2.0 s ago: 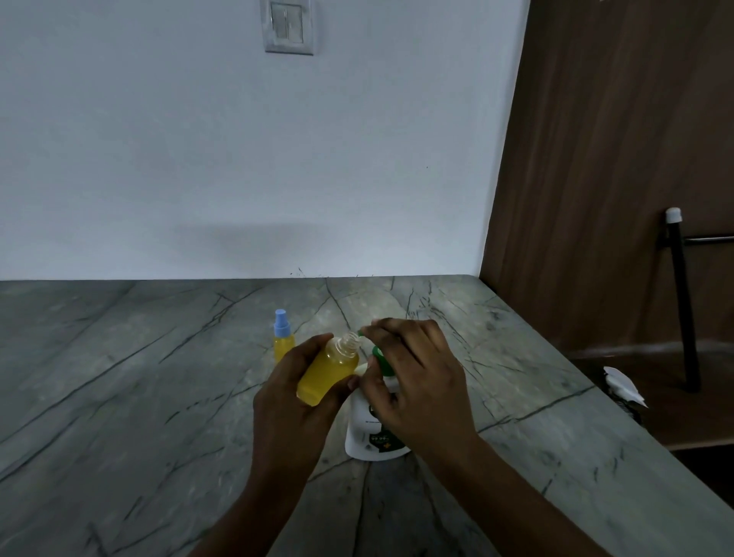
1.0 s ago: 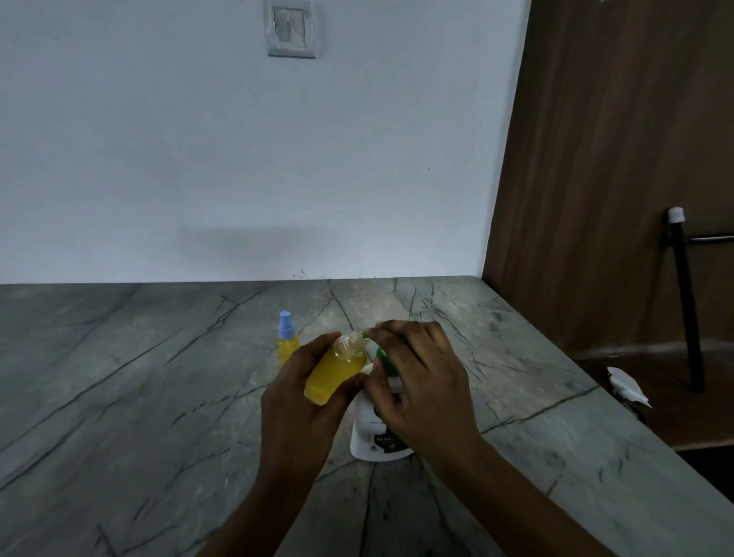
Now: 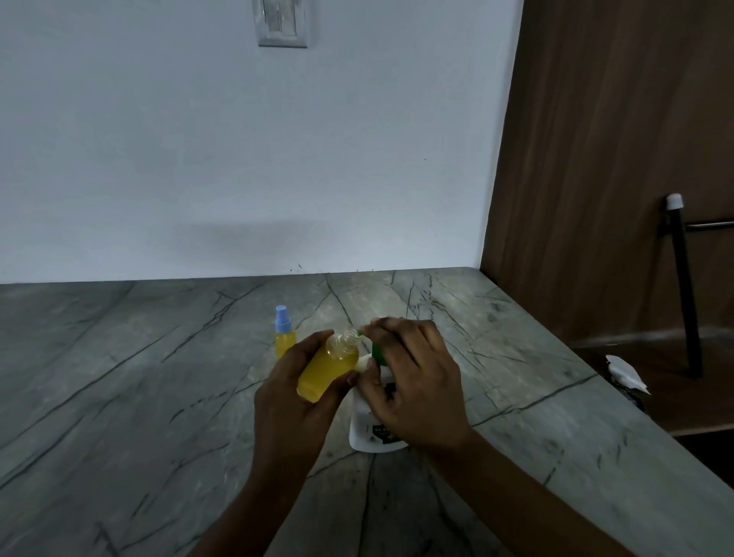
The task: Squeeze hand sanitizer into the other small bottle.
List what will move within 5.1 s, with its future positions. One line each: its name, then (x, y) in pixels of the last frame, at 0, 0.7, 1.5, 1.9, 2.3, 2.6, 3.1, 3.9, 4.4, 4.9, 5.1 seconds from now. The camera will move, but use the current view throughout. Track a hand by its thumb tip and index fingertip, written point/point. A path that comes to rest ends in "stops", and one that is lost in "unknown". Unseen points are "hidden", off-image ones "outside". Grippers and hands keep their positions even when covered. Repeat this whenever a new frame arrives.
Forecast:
right hand: (365, 353)/(367, 324) (370, 346)/(368, 320) (369, 350)/(367, 320) (373, 338)/(366, 318) (359, 354)/(368, 329) (369, 348)/(367, 320) stops

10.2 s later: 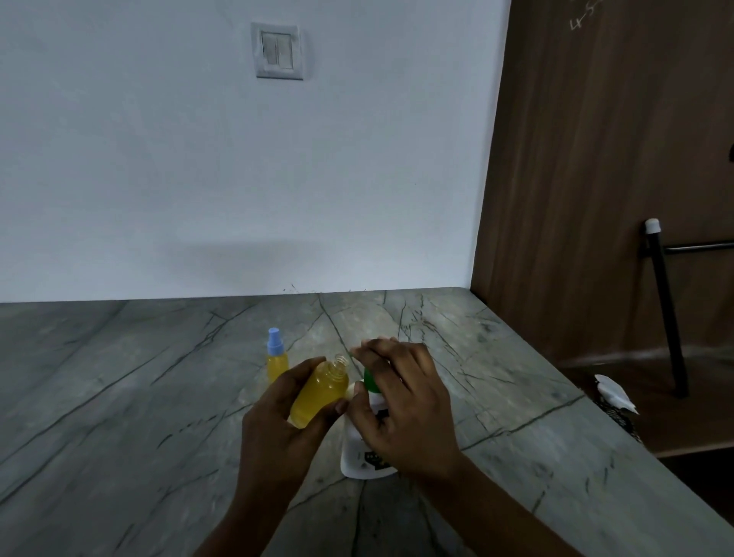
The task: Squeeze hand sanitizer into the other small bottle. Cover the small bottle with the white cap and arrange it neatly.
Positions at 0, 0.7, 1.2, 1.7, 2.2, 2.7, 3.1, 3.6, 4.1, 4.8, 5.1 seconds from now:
small clear bottle of yellow liquid: (319, 393) (320, 389) (315, 383) (305, 406) (309, 433) (316, 444) (322, 456) (330, 476) stops
white spray cap: hidden hidden hidden hidden (440, 425) (441, 404) (421, 324) (375, 357) (338, 397) (327, 433) (327, 437)
Dettol pump bottle: (367, 433) (367, 432) (374, 420) (373, 433) (340, 503) stops
left hand: (348, 406)/(325, 361) (348, 395)/(323, 359) (326, 393)/(316, 360) (315, 407)/(306, 381) (325, 434)/(305, 403) (334, 450)/(314, 413) (340, 482)/(324, 423) (341, 496)/(342, 447) stops
right hand: (355, 376)/(357, 344) (360, 375)/(358, 338) (359, 383)/(400, 297) (371, 437)/(375, 390) (439, 369)/(445, 355) (442, 413)/(448, 413) (416, 328)/(420, 320) (368, 365)/(379, 355) (337, 412)/(338, 382) (334, 449)/(312, 409) (332, 448)/(314, 420)

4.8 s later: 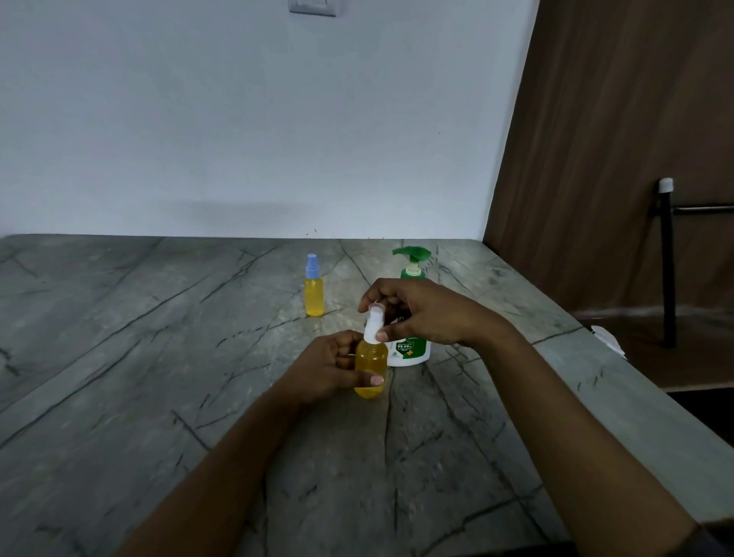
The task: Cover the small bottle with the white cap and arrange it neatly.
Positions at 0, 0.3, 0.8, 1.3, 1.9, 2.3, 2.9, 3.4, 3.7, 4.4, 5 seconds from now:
small clear bottle of yellow liquid: (370, 368) (371, 368) (370, 367) (371, 369) (371, 369) (370, 369) (370, 369) (370, 368) (371, 369) (288, 337) (288, 327)
white spray cap: (374, 324) (373, 327) (374, 327) (373, 336) (374, 324) (373, 329) (372, 329) (374, 326) (374, 328) (286, 300) (287, 290)
small spray bottle with blue cap: (313, 286) (313, 286) (313, 286) (313, 286) (313, 286) (313, 286) (313, 286) (313, 286) (313, 286) (313, 286) (321, 307)
left hand: (379, 379)/(379, 343) (378, 379)/(380, 346) (378, 382)/(380, 346) (379, 382)/(381, 344) (379, 382)/(378, 342) (379, 382)/(380, 347) (377, 382)/(380, 347) (380, 386)/(375, 351) (379, 386)/(380, 351) (307, 349)/(284, 310) (303, 336)/(283, 304)
right hand: (377, 339)/(359, 309) (375, 339)/(360, 318) (369, 336)/(359, 303) (334, 318)/(380, 311) (338, 331)/(388, 328) (370, 347)/(356, 325) (365, 349)/(359, 332) (361, 346)/(380, 344) (364, 344)/(370, 323) (306, 311)/(332, 276) (312, 328)/(321, 310)

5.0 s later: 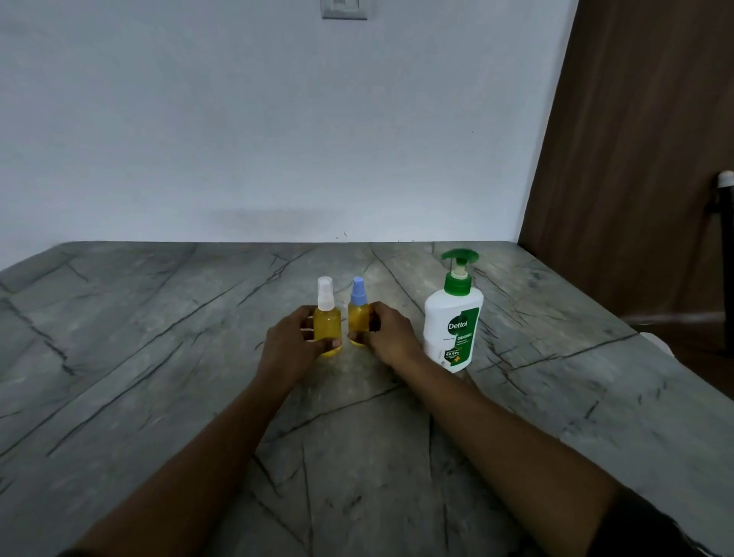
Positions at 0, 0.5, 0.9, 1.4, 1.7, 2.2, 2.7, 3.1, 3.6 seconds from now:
small clear bottle of yellow liquid: (327, 331) (331, 323) (329, 301) stops
white spray cap: (326, 293) (329, 287) (327, 268) stops
small spray bottle with blue cap: (358, 310) (355, 310) (350, 289) stops
Dettol pump bottle: (453, 320) (453, 320) (453, 320) (453, 320) (453, 320) (453, 320) (435, 316) (406, 290) (397, 282)
left hand: (342, 340)/(321, 308) (339, 334)/(324, 306) (336, 310)/(323, 289) (338, 307)/(323, 289) (344, 330)/(325, 315) (363, 378)/(339, 346) (363, 378)/(341, 345) (362, 369)/(338, 337) (358, 365)/(335, 335)
right hand: (349, 332)/(358, 314) (346, 334)/(357, 316) (341, 309)/(352, 295) (343, 299)/(353, 290) (348, 306)/(362, 280) (471, 348)/(488, 303) (422, 345)/(420, 317) (398, 317)/(398, 295) (391, 308)/(398, 284)

